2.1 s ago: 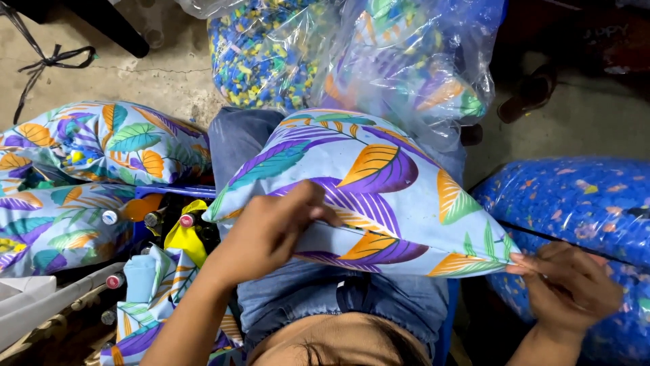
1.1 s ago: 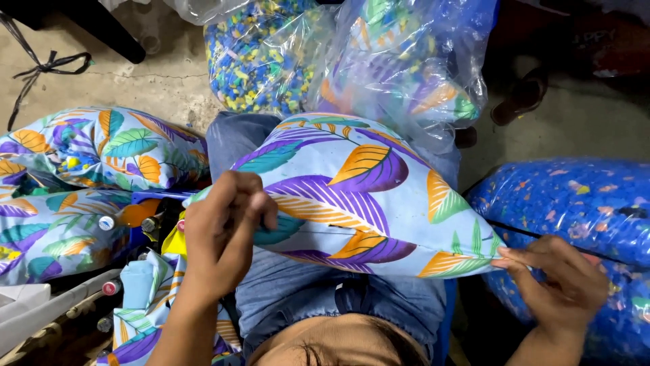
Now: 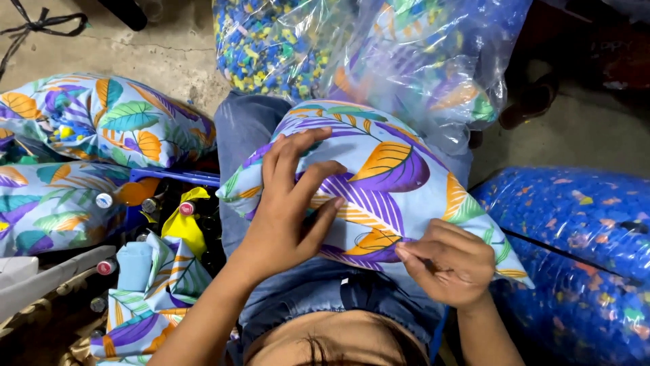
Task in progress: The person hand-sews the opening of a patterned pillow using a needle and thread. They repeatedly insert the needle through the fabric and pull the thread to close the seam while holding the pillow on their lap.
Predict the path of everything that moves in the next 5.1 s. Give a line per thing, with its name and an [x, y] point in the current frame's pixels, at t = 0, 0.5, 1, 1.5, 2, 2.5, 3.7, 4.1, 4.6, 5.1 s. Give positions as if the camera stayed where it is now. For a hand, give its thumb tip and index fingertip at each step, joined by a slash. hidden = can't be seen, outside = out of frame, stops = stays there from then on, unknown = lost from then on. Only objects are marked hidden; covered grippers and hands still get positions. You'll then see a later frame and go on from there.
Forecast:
light blue leaf-patterned pillow: [371, 190] [369, 192] [371, 192] [369, 194] [371, 196] [371, 200] [369, 202] [384, 213] [376, 203] [374, 198]
sewing needle with dark thread: [394, 243] [390, 241] [387, 238] [383, 238] [367, 234] [270, 208] [276, 160] [448, 358] [462, 221] [460, 218]
left hand: [338, 196]/[342, 173] [345, 208]/[339, 175] [351, 207]/[345, 178] [343, 203]/[342, 208] [367, 232]/[362, 232] [253, 202]/[265, 201] [271, 158]/[272, 161] outside/[475, 354] [354, 240]/[369, 230] [355, 235]/[357, 245]
right hand: [397, 248]/[401, 247] [393, 246]/[398, 250] [397, 241]/[392, 237] [397, 243]/[390, 241] [366, 243]/[373, 232] [477, 236]/[490, 245] [517, 258]/[516, 274] [428, 314]/[431, 294] [470, 220]/[468, 217] [468, 215]/[470, 210]

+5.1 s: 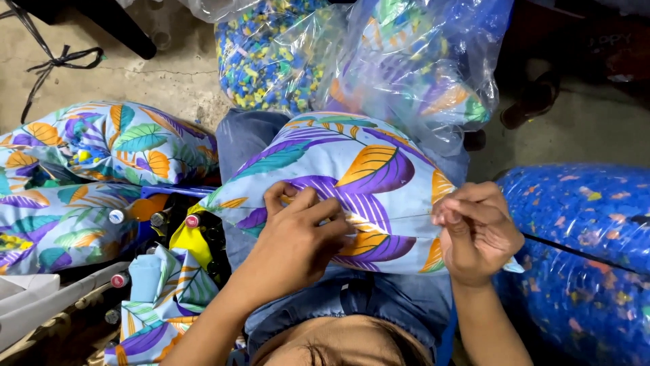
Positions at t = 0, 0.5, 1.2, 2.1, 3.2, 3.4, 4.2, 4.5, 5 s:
sewing needle with dark thread: [442, 211] [428, 222] [384, 227] [372, 234] [356, 232] [353, 232] [271, 197] [254, 162] [246, 177]
left hand: [342, 233]/[344, 242] [334, 229]/[333, 234] [341, 228]/[329, 237] [336, 229]/[326, 237] [323, 239]/[328, 235] [328, 229]/[339, 234] [249, 165]/[260, 171] [241, 159]/[254, 162] [240, 173]/[247, 176]
right hand: [450, 208]/[450, 203] [440, 218]/[432, 224] [408, 225]/[391, 221] [385, 235]/[381, 233] [367, 232]/[366, 233] [361, 230]/[365, 234] [439, 282]/[463, 258] [474, 277]/[486, 276] [505, 268]/[502, 278]

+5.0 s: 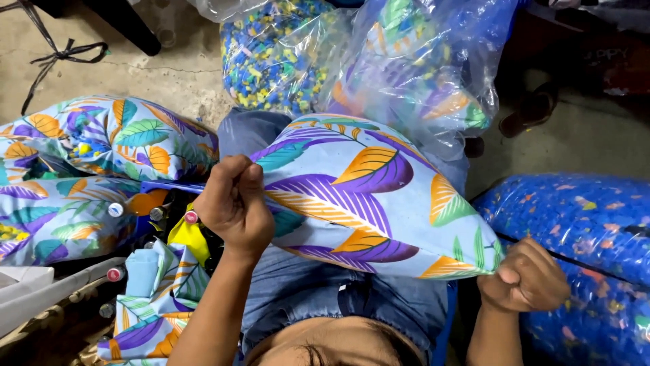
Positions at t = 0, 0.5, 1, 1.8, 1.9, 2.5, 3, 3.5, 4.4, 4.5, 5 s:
light blue leaf-patterned pillow: [355, 198] [354, 200] [348, 201] [348, 201] [348, 201] [348, 196] [350, 185] [347, 182] stops
sewing needle with dark thread: [254, 172] [255, 170] [352, 297] [404, 321] [397, 300] [393, 248] [367, 225] [369, 226] [359, 225] [359, 225] [342, 220]
left hand: [249, 167]/[254, 170] [252, 169]/[255, 169] [329, 310]/[352, 301] [384, 327]/[407, 317] [392, 355]/[399, 254] [313, 220]/[330, 212] [327, 220]/[335, 211] [333, 212]/[331, 216] [330, 214]/[331, 212] [332, 216]/[333, 211] [330, 211]/[333, 216]
right hand: [505, 269]/[501, 280] [518, 260]/[501, 284] [468, 290]/[499, 290] [390, 317]/[381, 298] [408, 304]/[404, 295] [403, 250]/[400, 243] [377, 232]/[376, 225] [379, 233]/[377, 228] [370, 228]/[369, 223] [368, 227]/[369, 225] [348, 224]/[358, 222]

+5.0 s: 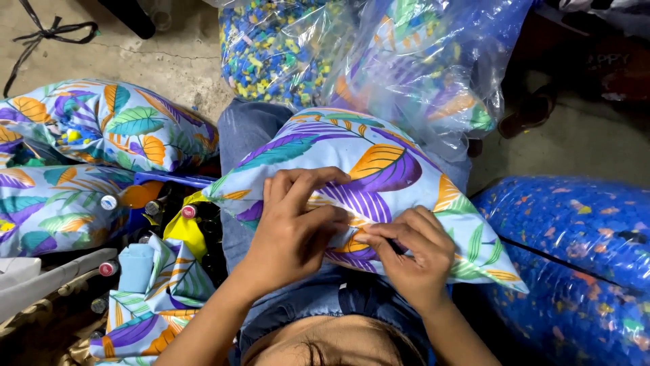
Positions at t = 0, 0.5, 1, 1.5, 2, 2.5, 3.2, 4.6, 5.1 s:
light blue leaf-patterned pillow: [362, 193] [372, 206] [377, 208] [377, 205] [365, 209] [365, 209] [364, 204] [369, 200] [369, 199]
sewing needle with dark thread: [352, 227] [236, 230] [291, 156] [283, 152] [344, 223] [405, 292] [483, 223] [476, 215] [392, 227]
left hand: [341, 217]/[345, 222] [220, 229]/[227, 220] [281, 154]/[284, 160] [275, 154]/[277, 154] [313, 342]/[358, 309] [384, 307]/[386, 268] [339, 229]/[333, 233] [334, 241]/[350, 232] [332, 228]/[332, 229]
right hand: [358, 230]/[369, 229] [479, 256]/[490, 253] [549, 290]/[508, 284] [550, 284]/[518, 281] [489, 265]/[493, 276] [414, 300]/[417, 290] [502, 225]/[488, 213] [492, 220]/[479, 204] [412, 232]/[401, 226]

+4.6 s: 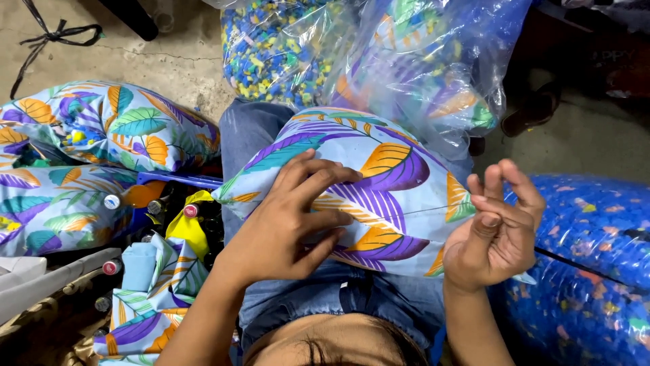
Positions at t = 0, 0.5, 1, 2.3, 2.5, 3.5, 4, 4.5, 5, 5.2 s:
sewing needle with dark thread: [475, 208] [392, 221] [378, 219] [366, 222] [363, 222] [355, 224] [345, 224] [277, 189] [280, 151] [282, 158]
left hand: [333, 234]/[349, 226] [331, 220]/[331, 222] [329, 216]/[329, 215] [351, 227]/[350, 218] [350, 226]/[350, 218] [341, 222]/[339, 219] [335, 226]/[330, 225] [252, 180]/[255, 180] [275, 151]/[273, 147] [277, 160]/[280, 151]
right hand: [491, 213]/[479, 198] [412, 226]/[401, 220] [394, 223]/[384, 220] [400, 224]/[372, 219] [395, 223]/[372, 219] [382, 224]/[381, 242] [362, 229]/[377, 237] [468, 266]/[480, 258] [482, 267]/[491, 265] [491, 259]/[503, 268]

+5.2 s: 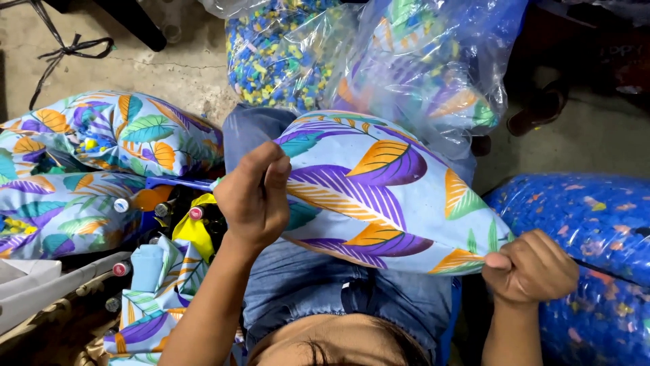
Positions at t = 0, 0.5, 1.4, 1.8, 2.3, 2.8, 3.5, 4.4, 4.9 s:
light blue leaf-patterned pillow: [369, 194] [367, 196] [363, 194] [363, 194] [363, 194] [363, 194] [362, 182] [353, 181] [350, 185]
sewing needle with dark thread: [282, 160] [282, 163] [387, 292] [427, 219] [423, 209] [417, 225] [373, 220] [359, 216] [350, 220]
left hand: [278, 162]/[280, 153] [278, 169]/[272, 152] [372, 299]/[385, 291] [453, 347]/[455, 303] [466, 249]/[488, 232] [358, 172]/[387, 175] [332, 166]/[345, 162] [319, 164]/[331, 156] [314, 204]/[328, 186]
right hand: [492, 257]/[506, 267] [495, 256]/[506, 267] [375, 288]/[372, 278] [438, 213]/[439, 204] [437, 210]/[436, 199] [428, 217]/[432, 214] [379, 223]/[380, 217] [372, 221]/[365, 213] [362, 220]/[361, 219]

